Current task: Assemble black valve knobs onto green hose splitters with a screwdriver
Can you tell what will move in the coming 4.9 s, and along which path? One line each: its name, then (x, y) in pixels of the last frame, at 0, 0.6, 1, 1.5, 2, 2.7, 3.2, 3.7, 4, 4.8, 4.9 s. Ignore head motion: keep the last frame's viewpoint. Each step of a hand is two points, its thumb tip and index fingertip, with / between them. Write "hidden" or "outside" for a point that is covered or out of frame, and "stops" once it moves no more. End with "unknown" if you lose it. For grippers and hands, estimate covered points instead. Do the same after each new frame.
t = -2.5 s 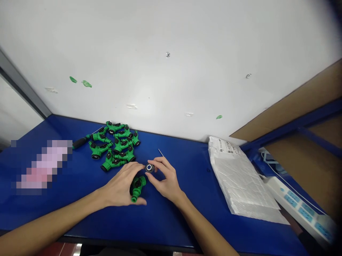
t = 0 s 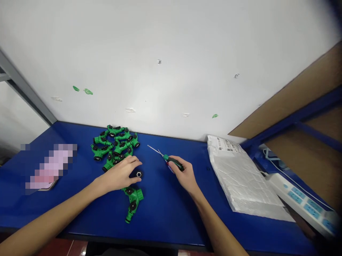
black round threaded adapter: (138, 174) (138, 165) (139, 173) (138, 172) (134, 166) (141, 168) (144, 175) (143, 167) (145, 171) (138, 160) (137, 159)
green and black screwdriver: (170, 160) (173, 164) (167, 170) (161, 169) (170, 166) (173, 166) (171, 171) (174, 169) (177, 175) (168, 165) (167, 165)
small white ring washer: (139, 174) (138, 166) (140, 173) hidden hidden (140, 169) (142, 170) (144, 171) (145, 172) (136, 161) (137, 161)
left hand: (141, 178)/(143, 166) (145, 170)/(144, 162) (146, 179)/(145, 169) (145, 174)/(143, 174) (132, 168)/(135, 160) (146, 176)/(146, 164) (147, 183)/(149, 171) (145, 174)/(147, 165) (145, 176)/(149, 169) (138, 159)/(139, 157) (137, 159)/(139, 157)
right hand: (169, 162)/(166, 160) (172, 166)/(173, 163) (166, 177)/(167, 173) (160, 174)/(157, 173) (168, 170)/(168, 168) (171, 170)/(174, 167) (164, 174)/(166, 174) (168, 172)/(169, 175) (168, 179)/(170, 181) (168, 167)/(170, 169) (168, 167)/(170, 169)

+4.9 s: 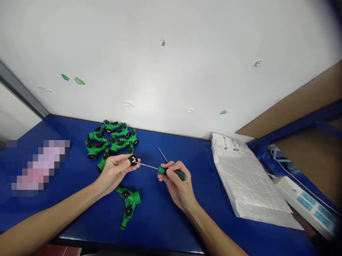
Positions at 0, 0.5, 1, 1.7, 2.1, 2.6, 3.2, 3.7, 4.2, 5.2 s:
green Y-shaped hose splitter: (129, 203) (129, 203) (129, 203) (129, 203) (129, 203) (129, 203) (129, 203) (130, 192) (134, 176) (137, 181)
black round threaded adapter: (133, 161) (133, 157) (135, 163) (134, 161) (138, 163) (143, 175) (167, 169) stops
green and black screwdriver: (168, 172) (166, 179) (167, 175) (169, 176) (176, 166) (185, 163) (197, 160) (170, 171) (187, 178) (173, 202)
small white ring washer: (134, 161) (134, 157) (136, 162) (136, 160) (147, 159) (164, 169) stops
larger white ring washer: hidden hidden hidden hidden hidden hidden hidden (132, 183) (138, 174) (138, 179)
left hand: (133, 160)/(136, 157) (133, 157)/(134, 154) (136, 163)/(138, 160) (133, 161)/(137, 159) (136, 163)/(142, 157) (148, 176)/(150, 173) (161, 172)/(159, 164) (133, 199)/(138, 179) (140, 180)/(145, 172) (140, 177)/(145, 177)
right hand: (168, 170)/(170, 172) (163, 178)/(165, 180) (165, 176)/(167, 176) (168, 176)/(169, 177) (176, 163)/(177, 165) (181, 156)/(186, 155) (193, 152)/(197, 151) (164, 169)/(168, 167) (181, 177)/(187, 177) (167, 196)/(161, 200)

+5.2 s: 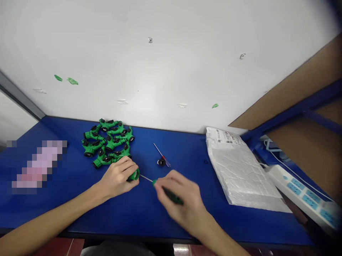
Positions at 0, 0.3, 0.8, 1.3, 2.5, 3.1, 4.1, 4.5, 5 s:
green Y-shaped hose splitter: (133, 174) (130, 174) (129, 172) (131, 174) (131, 171) (133, 161) (128, 167) (130, 166) (125, 165)
green and black screwdriver: (165, 190) (170, 178) (172, 175) (168, 177) (180, 154) (142, 176) (142, 176) (142, 176) (148, 174)
larger white ring washer: (133, 172) (132, 173) (132, 172) (133, 173) (152, 162) stops
left hand: (136, 171)/(140, 170) (136, 172)/(138, 172) (136, 174)/(136, 178) (139, 177)/(139, 176) (131, 155)/(137, 165) (130, 155)/(131, 165) unknown
right hand: (158, 185)/(154, 189) (162, 174)/(160, 185) (164, 173)/(162, 179) (166, 173)/(161, 176) (176, 153)/(179, 152) (148, 165)/(147, 162) (132, 171)/(131, 169) (142, 163)/(141, 163) (148, 176)/(154, 174)

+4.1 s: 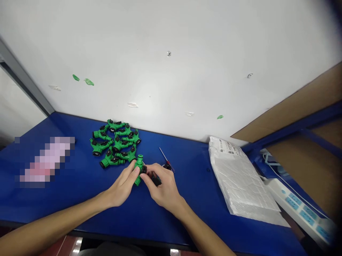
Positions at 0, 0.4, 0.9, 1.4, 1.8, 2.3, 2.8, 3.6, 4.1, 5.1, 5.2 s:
green Y-shaped hose splitter: (139, 169) (140, 169) (136, 168) (135, 171) (139, 174) (137, 170) (138, 170) (137, 172) (135, 176) (137, 171) (137, 170)
green and black screwdriver: (154, 178) (154, 178) (156, 178) (168, 170) (167, 174) (167, 176) (169, 176) (165, 179) (176, 178) (158, 180) (157, 180)
right hand: (143, 174)/(141, 172) (152, 167)/(150, 167) (154, 180)/(159, 178) (168, 171)/(165, 172) (163, 175)/(158, 172) (162, 177)/(156, 166) (163, 178)/(158, 166) (162, 179)/(156, 168) (167, 180)/(160, 171) (153, 180)/(150, 168) (153, 181)/(150, 168)

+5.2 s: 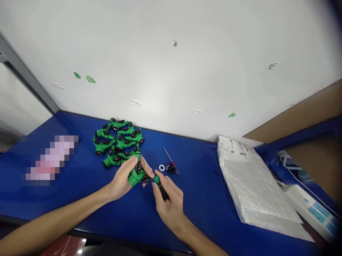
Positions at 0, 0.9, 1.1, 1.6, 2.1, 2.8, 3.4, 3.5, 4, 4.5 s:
green Y-shaped hose splitter: (138, 173) (143, 178) (148, 182) (148, 187) (149, 202) (141, 173) stops
green and black screwdriver: (159, 185) (164, 178) (172, 175) (173, 181) (159, 177) (172, 177) (173, 179) (173, 179) (171, 183) (166, 183)
left hand: (142, 157)/(149, 172) (142, 161)/(148, 169) (147, 174)/(151, 177) (148, 185)/(146, 182) (154, 212)/(154, 205) (151, 170)/(149, 169) (149, 172)/(146, 173) (149, 172)/(146, 174) (148, 171)/(139, 178) (147, 168)/(139, 176)
right hand: (156, 183)/(153, 170) (156, 175)/(155, 176) (160, 175)/(158, 176) (161, 188)/(159, 186) (150, 184)/(149, 184) (166, 177)/(160, 170) (168, 177)/(161, 171) (168, 178)/(161, 172) (166, 180)/(157, 171) (162, 180)/(154, 170)

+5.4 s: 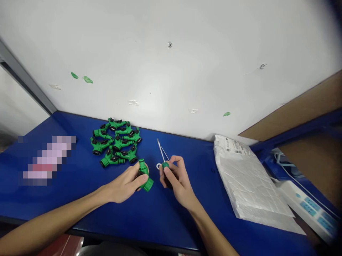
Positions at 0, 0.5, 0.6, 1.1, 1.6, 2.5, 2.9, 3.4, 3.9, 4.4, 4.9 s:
green Y-shaped hose splitter: (144, 176) (138, 173) (138, 173) (146, 183) (144, 178) (145, 182) (146, 173) (147, 172) (135, 157) (134, 153) (138, 162)
green and black screwdriver: (166, 171) (168, 177) (168, 178) (157, 174) (155, 173) (171, 163) (168, 166) (160, 171) (186, 158) (188, 162) (188, 162)
left hand: (150, 174)/(147, 181) (142, 169)/(142, 174) (142, 170)/(141, 175) (153, 185)/(151, 179) (149, 181)/(144, 181) (154, 186)/(146, 188) (152, 176)/(150, 175) (150, 181)/(149, 167) (139, 155)/(139, 152) (137, 153)/(136, 150) (144, 160)/(143, 158)
right hand: (164, 168)/(163, 164) (162, 176)/(159, 175) (161, 177)/(157, 175) (148, 173)/(146, 176) (149, 170)/(149, 174) (169, 165)/(165, 161) (162, 164)/(161, 166) (154, 169)/(151, 166) (184, 158)/(182, 154) (154, 162)/(152, 163) (169, 161)/(171, 164)

